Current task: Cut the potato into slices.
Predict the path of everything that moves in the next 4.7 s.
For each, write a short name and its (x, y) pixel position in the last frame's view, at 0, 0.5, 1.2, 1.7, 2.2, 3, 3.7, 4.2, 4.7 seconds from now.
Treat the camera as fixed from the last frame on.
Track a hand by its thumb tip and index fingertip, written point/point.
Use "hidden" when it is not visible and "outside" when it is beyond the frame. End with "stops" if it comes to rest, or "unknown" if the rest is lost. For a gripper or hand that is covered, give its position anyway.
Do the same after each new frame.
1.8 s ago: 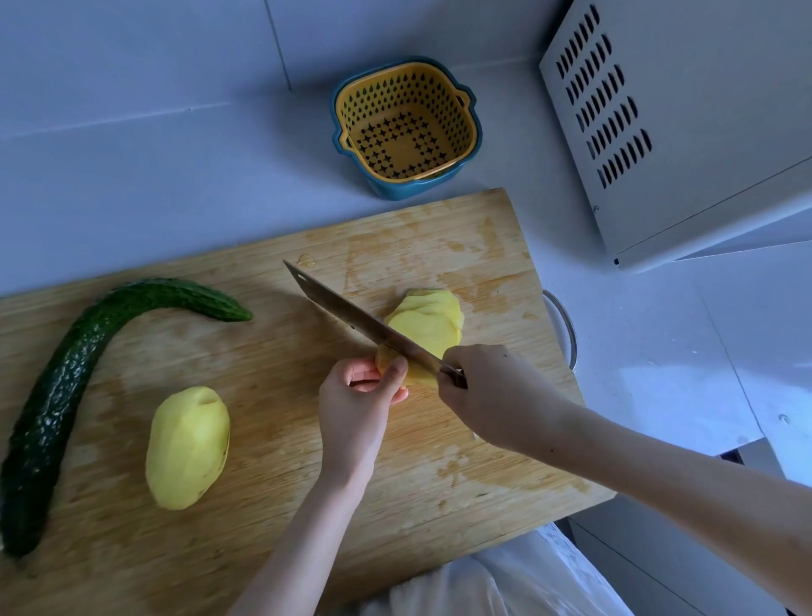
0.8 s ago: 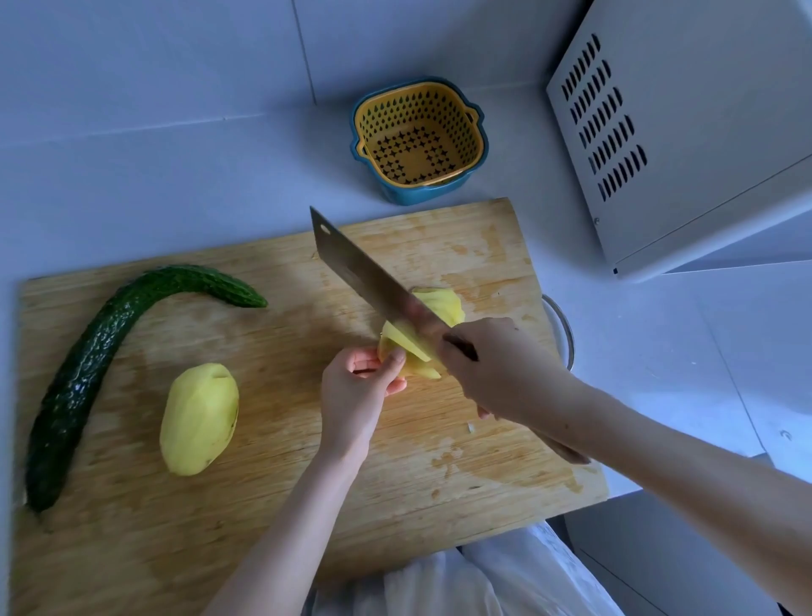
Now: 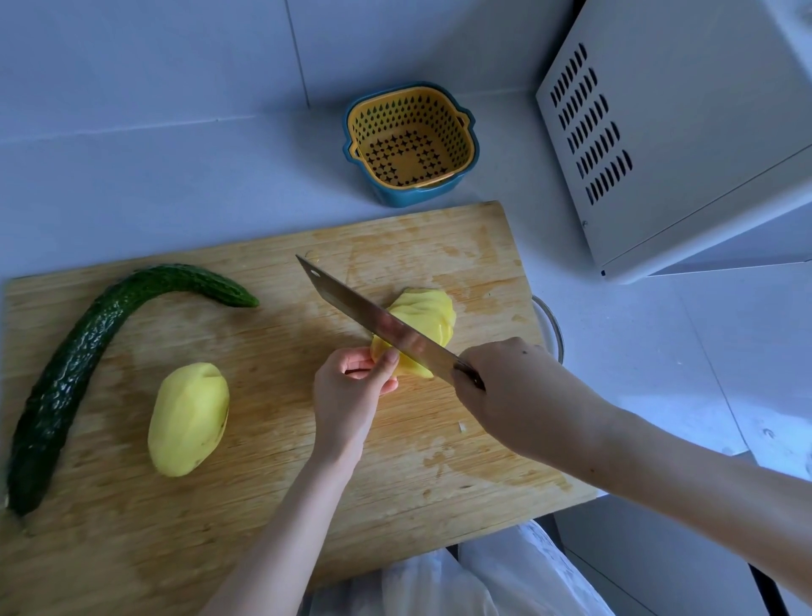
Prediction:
steel kitchen knife: (392, 330) (395, 327) (372, 324) (377, 324) (402, 320) (399, 330) (372, 326) (371, 325) (395, 318)
right hand: (453, 358)/(474, 395) (453, 357)/(474, 390) (419, 354)/(436, 377) (413, 354)/(405, 349) (451, 354)/(483, 392) (454, 361)/(481, 397) (418, 350)/(434, 375) (405, 354)/(427, 382) (438, 351)/(474, 391)

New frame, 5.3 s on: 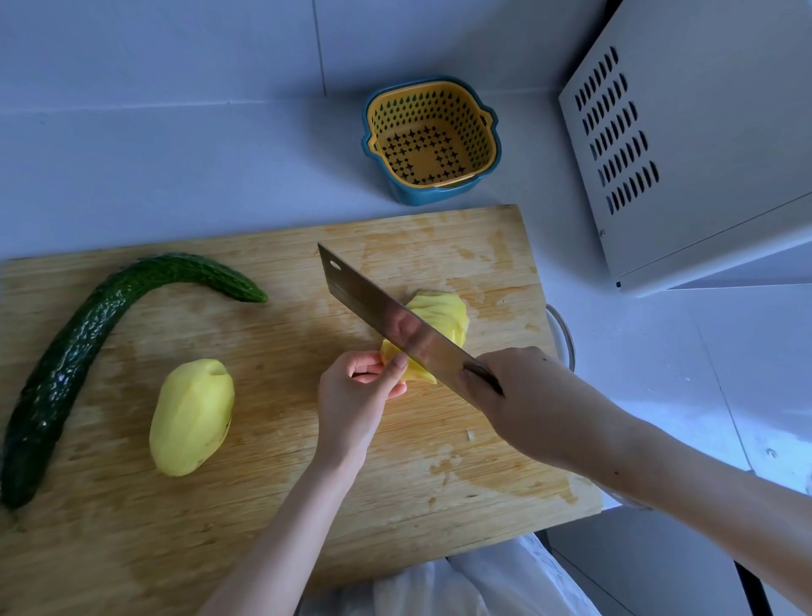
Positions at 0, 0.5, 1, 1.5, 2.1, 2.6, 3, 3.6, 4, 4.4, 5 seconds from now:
steel kitchen knife: (410, 331) (394, 326) (373, 327) (380, 319) (409, 336) (400, 333) (383, 331) (372, 329) (380, 331) (404, 335) (389, 344)
right hand: (457, 364)/(495, 405) (436, 356)/(467, 392) (412, 360)/(408, 369) (418, 351)/(436, 387) (449, 369)/(484, 414) (445, 366)/(476, 407) (423, 359)/(451, 394) (413, 365)/(420, 394) (422, 364)/(442, 401) (451, 377)/(483, 419) (439, 380)/(465, 417)

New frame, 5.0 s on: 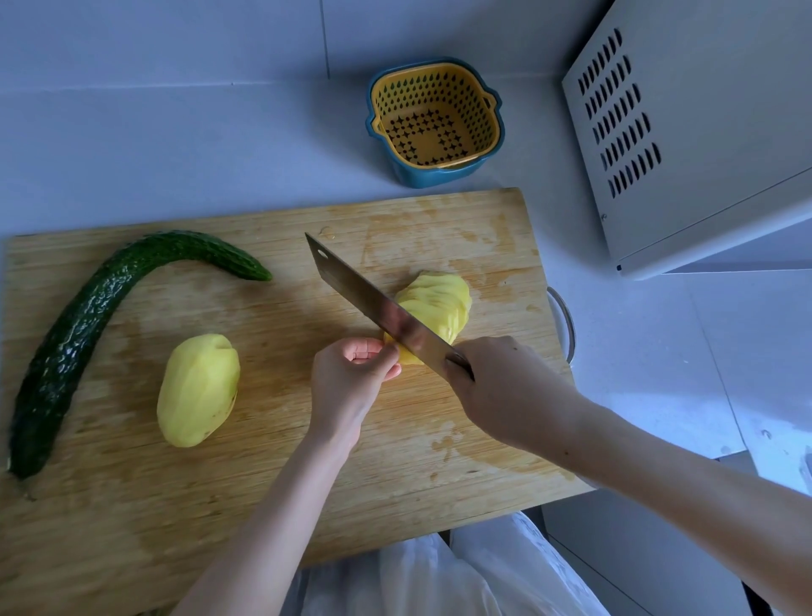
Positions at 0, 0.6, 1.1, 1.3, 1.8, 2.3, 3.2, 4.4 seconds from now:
right hand: (442, 353)/(469, 388) (417, 351)/(432, 361) (414, 385)/(398, 330) (412, 374)/(399, 332) (446, 357)/(476, 396) (443, 360)/(473, 395) (438, 354)/(463, 386) (413, 366)/(408, 365)

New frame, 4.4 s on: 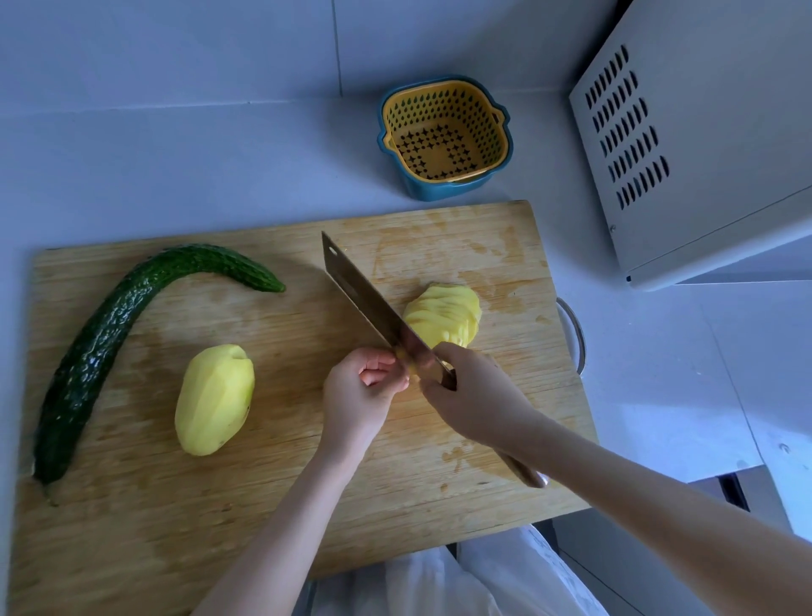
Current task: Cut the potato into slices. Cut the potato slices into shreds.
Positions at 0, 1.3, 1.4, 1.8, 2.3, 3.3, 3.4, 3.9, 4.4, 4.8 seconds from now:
steel kitchen knife: (393, 328) (529, 299) (533, 298) (528, 305) (506, 300) (495, 296) (492, 295) (462, 297) (460, 298) (455, 290)
peeled potato, cut in pieces: (440, 320) (441, 332) (438, 330) (441, 329) (447, 326) (458, 330) (459, 330) (460, 331) (463, 329) (467, 333)
left hand: (404, 368)/(400, 364) (383, 348)/(389, 339) (397, 365)/(398, 351) (436, 376)/(424, 335) (441, 370)/(437, 359) (478, 325)/(468, 306) (474, 318)/(465, 298) (467, 314)/(467, 303) (465, 311)/(460, 312) (464, 310)/(460, 311)
right hand: (424, 376)/(419, 376) (561, 359)/(571, 323) (563, 359)/(574, 325) (554, 350)/(549, 336) (543, 354)/(538, 341) (532, 335)/(540, 360) (531, 331)/(534, 358) (518, 322)/(506, 328) (516, 322)/(515, 343) (506, 321)/(503, 344)

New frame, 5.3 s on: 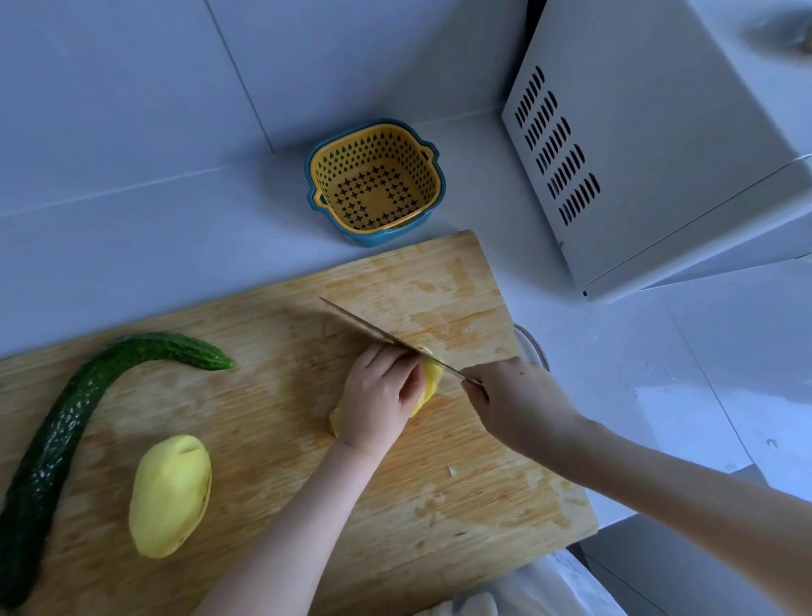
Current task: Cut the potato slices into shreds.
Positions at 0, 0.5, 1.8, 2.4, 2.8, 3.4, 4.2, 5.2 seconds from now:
left hand: (414, 357)/(413, 358) (414, 357)/(413, 358) (410, 367)/(409, 368) (409, 368)/(407, 368) (410, 367)/(408, 371) (407, 366)/(406, 372) (401, 373)/(397, 374) (402, 373)/(397, 375)
right hand: (461, 370)/(475, 402) (469, 369)/(491, 400) (457, 373)/(477, 402) (456, 376)/(474, 405) (467, 382)/(487, 414) (471, 389)/(490, 420) (470, 387)/(491, 423) (458, 396)/(474, 428)

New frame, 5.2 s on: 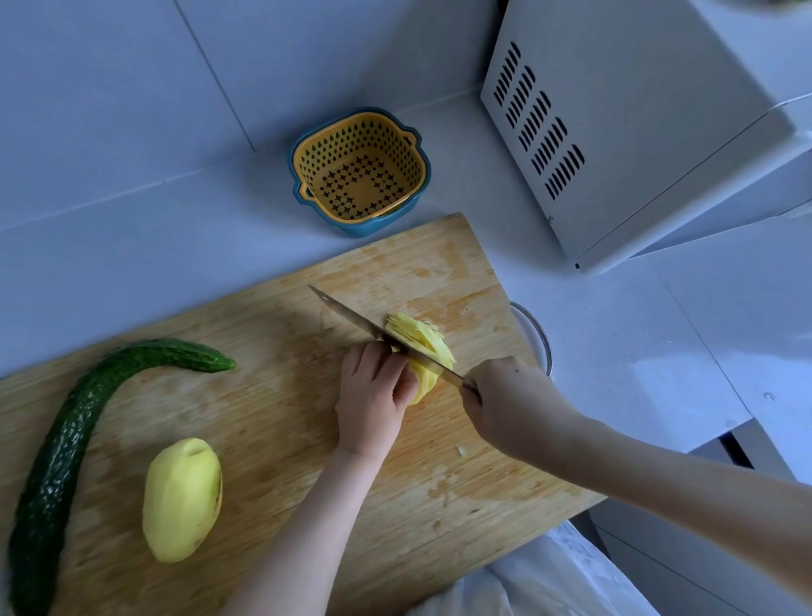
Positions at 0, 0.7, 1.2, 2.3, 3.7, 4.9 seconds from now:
left hand: (403, 358)/(399, 361) (405, 363)/(398, 362) (404, 360)/(399, 363) (396, 364)/(391, 362) (392, 364)/(389, 367) (388, 371)/(386, 369)
right hand: (461, 375)/(480, 403) (448, 376)/(463, 400) (449, 359)/(464, 387) (459, 384)/(476, 416) (459, 363)/(475, 390) (462, 389)/(472, 417)

